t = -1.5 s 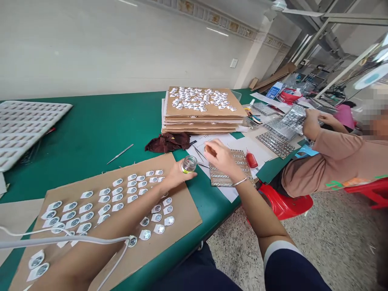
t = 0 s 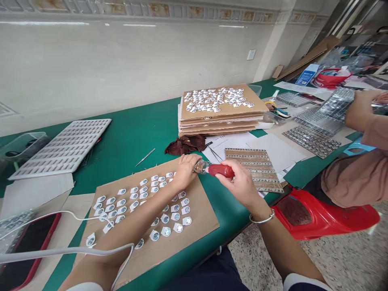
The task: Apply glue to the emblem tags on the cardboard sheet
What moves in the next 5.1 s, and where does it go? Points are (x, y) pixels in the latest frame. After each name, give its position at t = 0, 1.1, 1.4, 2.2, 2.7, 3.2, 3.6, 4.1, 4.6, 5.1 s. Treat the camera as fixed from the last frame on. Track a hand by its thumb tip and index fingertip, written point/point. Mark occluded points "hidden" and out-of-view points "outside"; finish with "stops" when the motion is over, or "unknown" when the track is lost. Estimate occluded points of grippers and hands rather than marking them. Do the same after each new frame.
red squeeze glue bottle: (219, 171) (219, 165) (221, 166) (222, 167) (226, 167) (223, 168) (224, 169) (227, 170) stops
small glass jar: (201, 167) (206, 164) (208, 165) (211, 166) (212, 166) (213, 166) (213, 167) stops
left hand: (199, 168)/(202, 158) (197, 167)/(205, 159) (199, 168)/(206, 161) (202, 170)/(208, 162) (201, 170)/(207, 162) (204, 171)/(209, 164) (207, 175)/(211, 165) stops
right hand: (220, 174)/(221, 163) (220, 165)/(223, 155) (222, 166)/(225, 155) (224, 167)/(228, 156) (226, 166)/(231, 155) (226, 167)/(231, 157) (225, 167)/(231, 158) (227, 169)/(233, 159) (226, 169)/(233, 160) (225, 171)/(229, 163)

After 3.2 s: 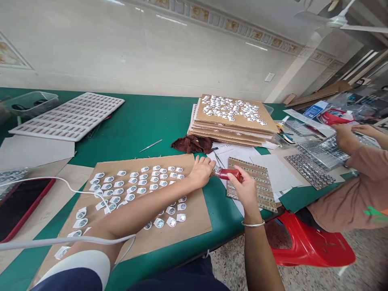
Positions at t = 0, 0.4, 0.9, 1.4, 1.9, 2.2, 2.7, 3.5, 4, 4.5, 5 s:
red squeeze glue bottle: (228, 174) (228, 175) (231, 176) (231, 177) (231, 177) (230, 178) (244, 177) (222, 136) (214, 137) stops
small glass jar: (216, 170) (216, 171) (217, 172) (217, 173) (217, 173) (217, 173) (215, 171) (208, 173) stops
left hand: (207, 173)/(213, 167) (209, 177)/(214, 169) (209, 178)/(214, 169) (210, 180)/(215, 170) (208, 178)/(214, 171) (208, 177)/(215, 171) (218, 182)/(216, 168) (203, 160)/(201, 157) (199, 145)/(200, 146) (200, 149)/(198, 149) (201, 149)/(196, 149)
right hand: (232, 173)/(237, 166) (231, 174)/(236, 166) (231, 176)/(238, 168) (231, 176)/(237, 169) (229, 177)/(233, 171) (230, 177)/(233, 172) (247, 173)/(244, 174) (219, 132)/(221, 135) (210, 133)/(214, 135) stops

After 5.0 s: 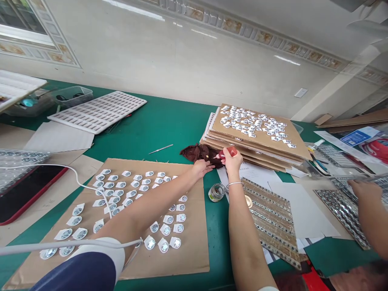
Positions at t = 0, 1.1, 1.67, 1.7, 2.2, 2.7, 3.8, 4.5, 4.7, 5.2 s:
left hand: (212, 161)/(207, 161) (212, 157)/(213, 160) stops
right hand: (225, 148)/(227, 150) (221, 150)/(224, 150) (225, 153)/(226, 153) (225, 152)/(226, 153) (224, 147)/(227, 148) (220, 147)/(223, 151) (234, 149)/(232, 154) (226, 148)/(228, 150) stops

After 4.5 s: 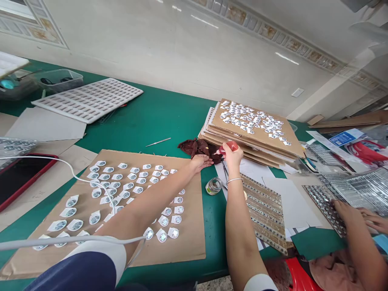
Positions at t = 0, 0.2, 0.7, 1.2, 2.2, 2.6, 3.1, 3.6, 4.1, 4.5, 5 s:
red squeeze glue bottle: (228, 148) (228, 148) (228, 148) (229, 148) (237, 150) (228, 207) (232, 224) (229, 225) (220, 224) stops
metal tweezers: (229, 185) (229, 185) (229, 185) (229, 185) (229, 185) (229, 185) (229, 185) (229, 185) (229, 185) (229, 185) (238, 167)
left hand: (211, 157)/(210, 157) (211, 157)/(210, 157) (211, 155)/(209, 157) (210, 156)/(209, 157) (243, 163)/(242, 140) (231, 221)/(231, 211) (246, 245)/(235, 228) (241, 242)/(235, 231) (224, 240)/(227, 214) (213, 204)/(214, 201) (218, 194)/(218, 178)
right hand: (225, 143)/(226, 145) (224, 143)/(226, 146) (224, 143)/(226, 146) (224, 143)/(226, 146) (248, 144)/(235, 142) (260, 208)/(253, 202) (250, 214)/(244, 216) (260, 211)/(247, 208) (254, 208)/(252, 206) (232, 177)/(233, 173) (235, 168)/(233, 167)

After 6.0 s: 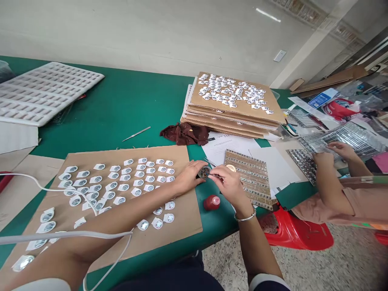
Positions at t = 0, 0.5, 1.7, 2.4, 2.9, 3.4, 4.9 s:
metal tweezers: (215, 173) (213, 173) (215, 173) (230, 175) (233, 175) (232, 176) (213, 174)
left hand: (205, 180)/(209, 166) (206, 180)/(210, 167) (206, 179)/(211, 168) (205, 179)/(209, 165) (205, 180)/(208, 164) (205, 179)/(208, 164) (201, 166)/(202, 168)
right hand: (213, 175)/(210, 176) (215, 178)/(211, 179) (216, 179)/(211, 179) (233, 175)/(236, 174) (235, 173)/(236, 173) (233, 175)/(237, 174) (215, 182)/(212, 181)

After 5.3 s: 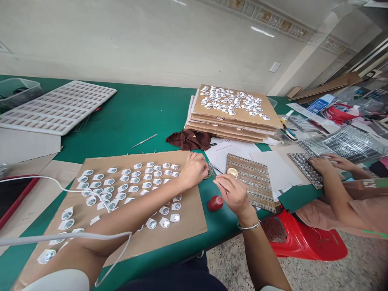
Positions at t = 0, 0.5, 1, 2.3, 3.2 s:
metal tweezers: (216, 173) (219, 174) (218, 175) (215, 137) (203, 143)
left hand: (204, 168)/(206, 171) (201, 164)/(203, 165) (173, 140)/(174, 143) (188, 141)/(187, 135) unknown
right hand: (219, 183)/(214, 182) (221, 181)/(218, 180) (220, 180)/(220, 178) (215, 136)/(217, 136) (210, 140)/(211, 140)

